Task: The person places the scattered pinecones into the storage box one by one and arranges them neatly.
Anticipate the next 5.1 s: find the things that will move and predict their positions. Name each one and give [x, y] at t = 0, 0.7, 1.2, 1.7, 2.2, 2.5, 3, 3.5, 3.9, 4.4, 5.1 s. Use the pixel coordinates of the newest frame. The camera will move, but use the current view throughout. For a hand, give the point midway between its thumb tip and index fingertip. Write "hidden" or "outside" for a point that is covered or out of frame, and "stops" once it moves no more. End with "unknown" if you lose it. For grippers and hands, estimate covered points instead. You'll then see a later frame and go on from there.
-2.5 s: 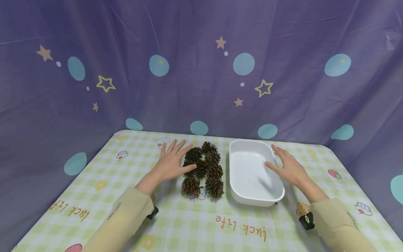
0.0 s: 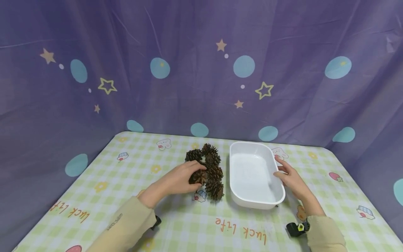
brown pinecone: [199, 178] [211, 165] [219, 158] [233, 156] [243, 154] [249, 153] [253, 152] [255, 150] [253, 155] [254, 153] [254, 157]
left hand: [200, 176] [211, 163] [220, 157] [233, 154] [243, 153] [249, 153] [252, 150] [252, 148] [251, 152] [251, 151] [250, 155]

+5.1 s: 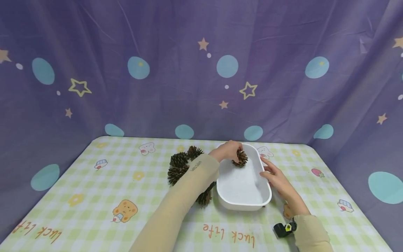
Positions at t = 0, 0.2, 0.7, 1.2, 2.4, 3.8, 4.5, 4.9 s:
brown pinecone: [204, 197] [204, 197] [204, 197] [204, 197] [204, 197] [200, 194] [200, 194] [201, 186]
left hand: [236, 156] [237, 156] [237, 154] [231, 151] [200, 172] [197, 193] [198, 194] [198, 187]

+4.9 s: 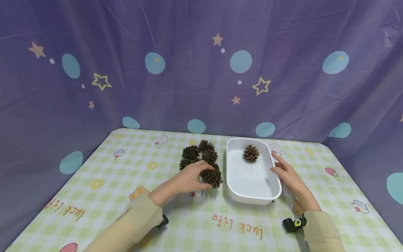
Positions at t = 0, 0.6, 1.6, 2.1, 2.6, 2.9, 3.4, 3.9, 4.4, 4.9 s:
brown pinecone: [212, 177] [216, 167] [235, 154] [240, 152] stops
left hand: [209, 178] [215, 166] [233, 152] [240, 150] stops

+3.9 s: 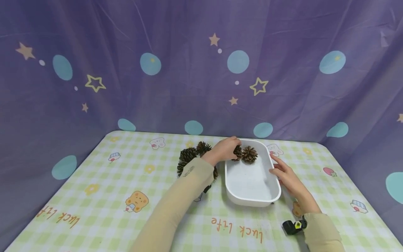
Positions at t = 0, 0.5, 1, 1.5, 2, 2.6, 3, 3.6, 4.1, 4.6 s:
left hand: [235, 151] [235, 151] [235, 151] [235, 151] [230, 150] [219, 153] [213, 163] [209, 175] [214, 174] [216, 170]

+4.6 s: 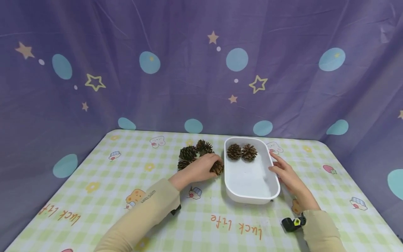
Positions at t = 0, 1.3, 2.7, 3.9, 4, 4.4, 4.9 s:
light brown pinecone: [217, 167] [239, 154] [254, 164] [249, 164] [249, 164] [249, 165] [252, 166]
left hand: [216, 168] [240, 154] [254, 165] [250, 161] stops

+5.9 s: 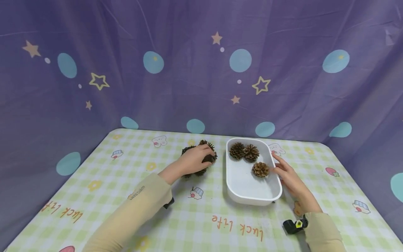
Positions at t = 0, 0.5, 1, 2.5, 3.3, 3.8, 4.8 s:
dark brown pinecone: [200, 171] [200, 168] [200, 164] [212, 157] [230, 152] [239, 158] [241, 164]
left hand: [209, 160] [200, 168] [200, 166] [212, 156] [229, 150] [239, 155] [240, 160]

